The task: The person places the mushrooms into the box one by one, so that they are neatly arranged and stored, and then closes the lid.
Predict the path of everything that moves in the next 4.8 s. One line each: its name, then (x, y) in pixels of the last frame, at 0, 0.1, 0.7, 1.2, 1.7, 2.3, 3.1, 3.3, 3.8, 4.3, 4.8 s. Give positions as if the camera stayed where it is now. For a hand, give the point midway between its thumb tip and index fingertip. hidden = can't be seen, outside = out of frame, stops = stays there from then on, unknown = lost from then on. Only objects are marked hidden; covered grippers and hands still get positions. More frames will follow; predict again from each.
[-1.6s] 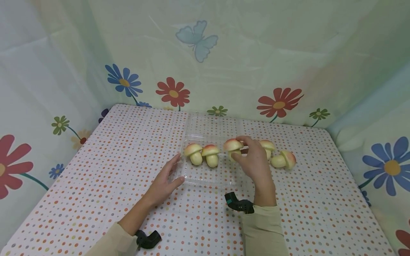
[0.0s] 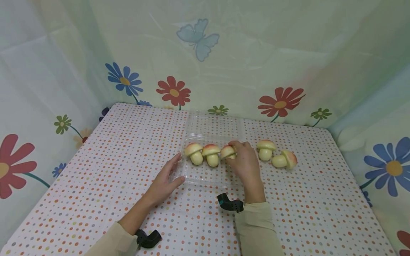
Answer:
right hand: (238, 151) (238, 151) (237, 152) (237, 151) (237, 150) (244, 145) (254, 137) (260, 135) (269, 134) (276, 133) (282, 135)

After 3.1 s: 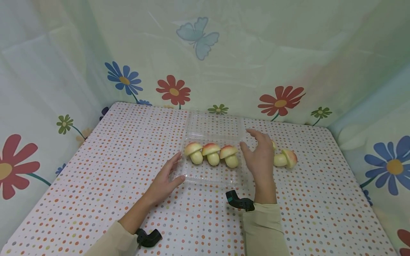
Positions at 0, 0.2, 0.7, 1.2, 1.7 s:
right hand: (254, 136) (260, 134) (270, 133) (276, 132) (282, 134)

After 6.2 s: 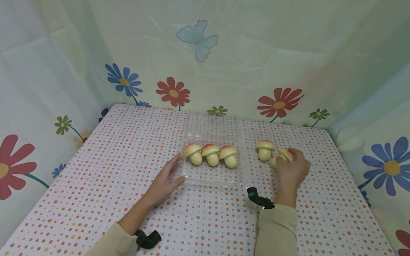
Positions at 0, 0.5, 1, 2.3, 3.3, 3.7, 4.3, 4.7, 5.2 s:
red-capped cream toy mushroom: (283, 158) (279, 149) (266, 144) (233, 145) (210, 162) (206, 167) (202, 169) stops
right hand: (295, 154) (290, 145) (276, 141) (240, 144) (216, 161) (213, 165) stops

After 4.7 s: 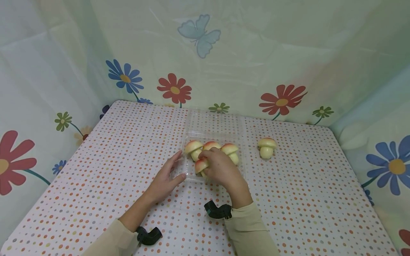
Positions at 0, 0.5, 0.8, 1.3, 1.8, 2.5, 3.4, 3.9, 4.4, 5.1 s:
right hand: (212, 165) (212, 165) (212, 164) (217, 151) (228, 142) (249, 136) (274, 138) (278, 144) unknown

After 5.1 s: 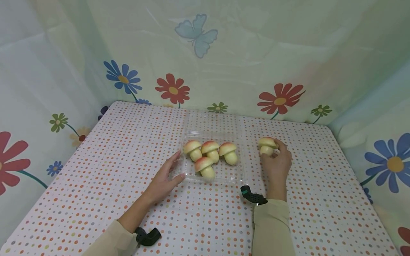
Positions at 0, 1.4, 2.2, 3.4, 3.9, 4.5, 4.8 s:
red-capped cream toy mushroom: (267, 146) (257, 138) (251, 138) (238, 147) (232, 151) (223, 162) (222, 165)
right hand: (280, 148) (269, 138) (262, 138) (249, 146) (243, 151) (233, 162) (232, 165)

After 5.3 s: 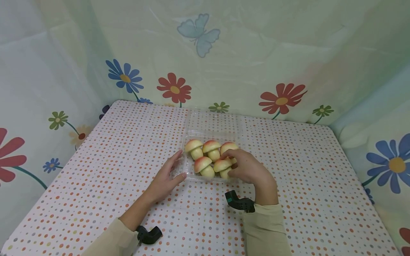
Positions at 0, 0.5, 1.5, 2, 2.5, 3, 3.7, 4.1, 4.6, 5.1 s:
right hand: (235, 168) (233, 167) (234, 149) (242, 141) (250, 138) (253, 135) (251, 133) stops

